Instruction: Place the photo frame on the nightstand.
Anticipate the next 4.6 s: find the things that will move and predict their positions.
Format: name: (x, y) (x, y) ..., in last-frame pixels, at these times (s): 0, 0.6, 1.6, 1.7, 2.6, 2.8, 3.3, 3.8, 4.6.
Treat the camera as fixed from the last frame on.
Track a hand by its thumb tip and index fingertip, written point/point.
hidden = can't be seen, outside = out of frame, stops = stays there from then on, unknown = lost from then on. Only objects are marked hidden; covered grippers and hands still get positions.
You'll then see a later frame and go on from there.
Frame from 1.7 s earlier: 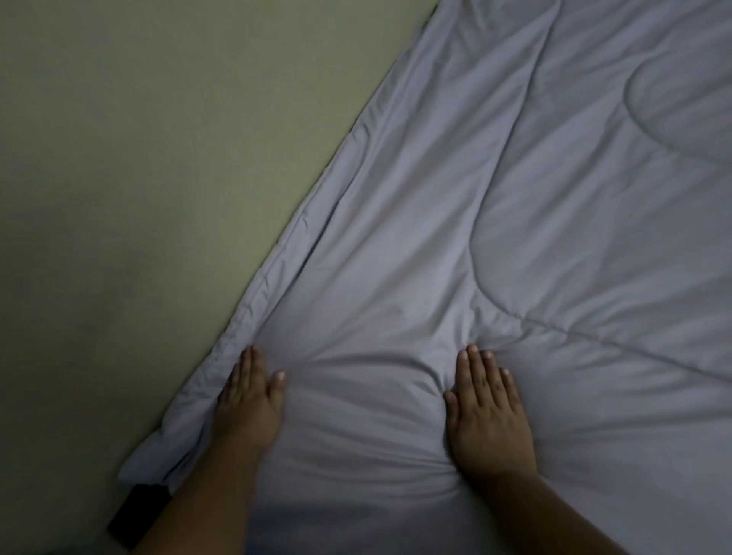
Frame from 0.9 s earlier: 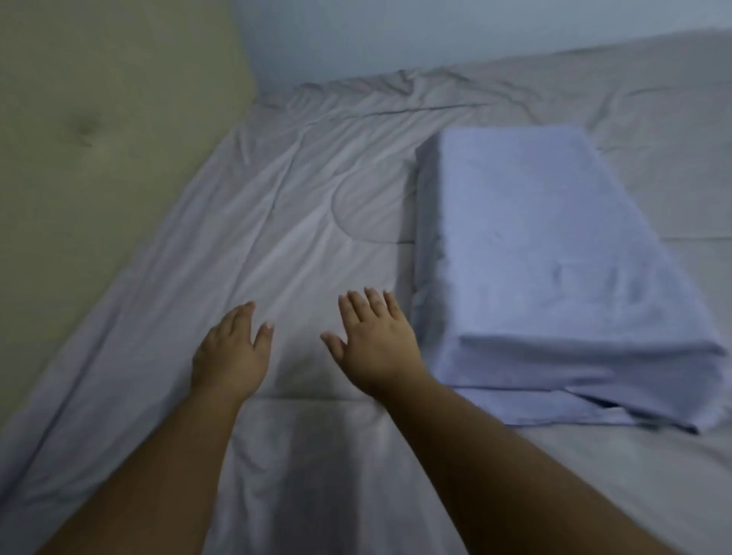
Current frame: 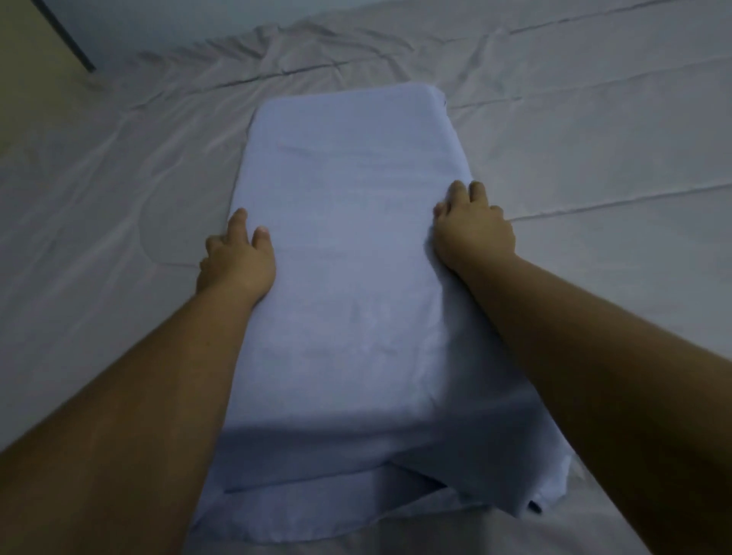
pillow in lavender pillowcase: (357, 275) (357, 285) outside outside (358, 540) (356, 518) (349, 492) (372, 519) (372, 519)
left hand: (259, 227)/(236, 210) (262, 229)/(250, 246) outside outside (176, 413)/(170, 374) (180, 365)/(160, 345) (154, 333)/(144, 307) (214, 396)/(178, 353) outside
right hand: (445, 202)/(459, 191) (446, 206)/(455, 203) outside outside (415, 363)/(420, 320) (432, 318)/(432, 316) (428, 290)/(424, 277) (373, 348)/(405, 306) outside

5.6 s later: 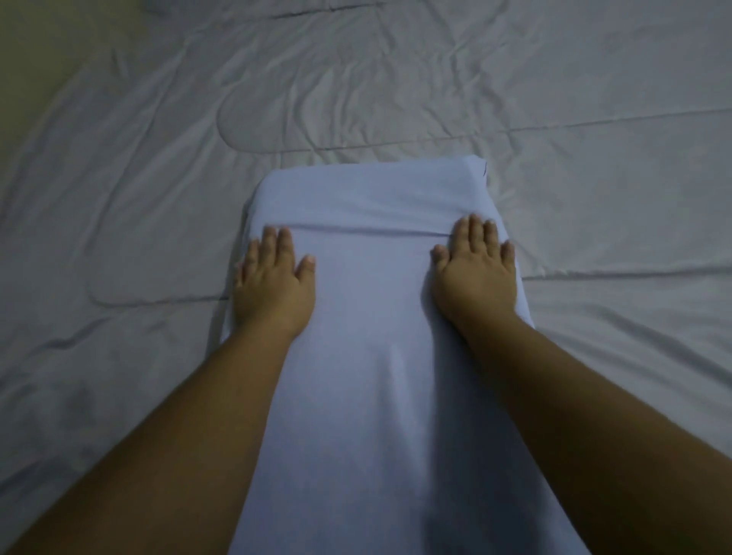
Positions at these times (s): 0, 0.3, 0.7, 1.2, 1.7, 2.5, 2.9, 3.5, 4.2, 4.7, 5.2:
pillow in lavender pillowcase: (383, 360) (388, 360) (375, 330) (148, 293) outside outside outside outside outside hidden hidden
left hand: (306, 256)/(281, 227) (267, 276)/(250, 309) (229, 244)/(227, 276) outside outside outside outside outside outside outside outside
right hand: (443, 247)/(469, 217) (490, 252)/(498, 274) (453, 222)/(467, 245) (169, 191)/(203, 208) (14, 179)/(62, 193) outside/(43, 217) outside/(40, 229) outside outside outside outside

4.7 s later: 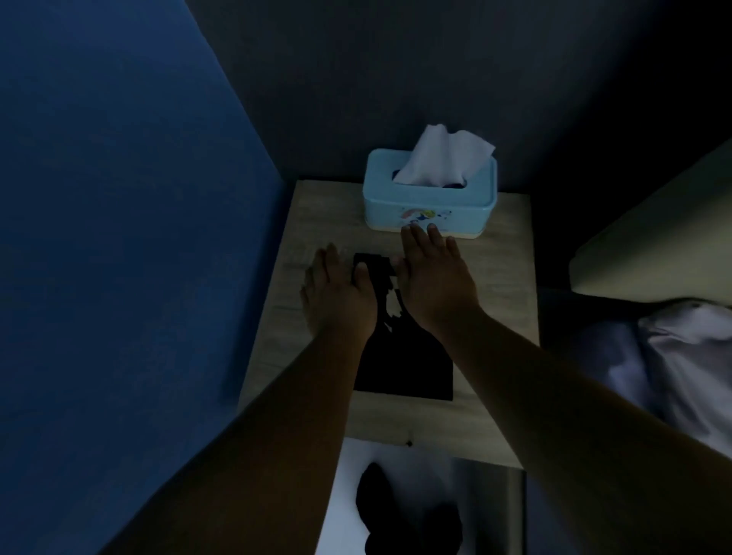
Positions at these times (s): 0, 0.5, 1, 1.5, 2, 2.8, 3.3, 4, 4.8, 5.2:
photo frame with black back: (403, 334) (403, 334) (403, 334) (403, 334) (407, 345) (390, 337) (378, 326) (365, 327) (366, 341) (376, 342)
left hand: (358, 262)/(325, 242) (345, 280)/(315, 263) (357, 326)/(328, 313) (392, 369)/(346, 352) (373, 364)/(337, 345) (305, 329)/(308, 331) (352, 342)/(349, 312) (325, 344)/(339, 328) (315, 345)/(310, 327) (334, 348)/(325, 331)
right hand: (396, 256)/(408, 222) (366, 272)/(373, 252) (374, 323)/(372, 302) (416, 367)/(413, 323) (418, 351)/(419, 315) (444, 338)/(417, 324) (407, 357)/(390, 329) (390, 344)/(362, 323) (419, 341)/(398, 301) (435, 334)/(415, 292)

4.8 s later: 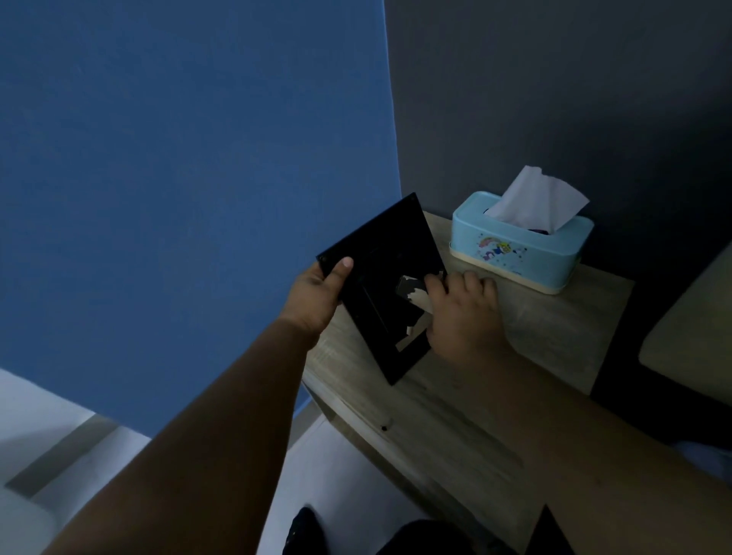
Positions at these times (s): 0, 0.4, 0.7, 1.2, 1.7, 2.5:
photo frame with black back: (389, 286) (395, 283) (396, 281) (401, 278) (428, 281) (446, 293)
left hand: (348, 258)/(353, 252) (359, 262)/(361, 257) (364, 265)/(366, 267) (327, 233)/(388, 248) (348, 222)/(381, 232) (387, 229)/(396, 237)
right hand: (441, 336)/(438, 290) (456, 326)/(454, 283) (388, 348)/(396, 291) (405, 339)/(409, 284) (460, 315)/(455, 295) (484, 307)/(470, 289)

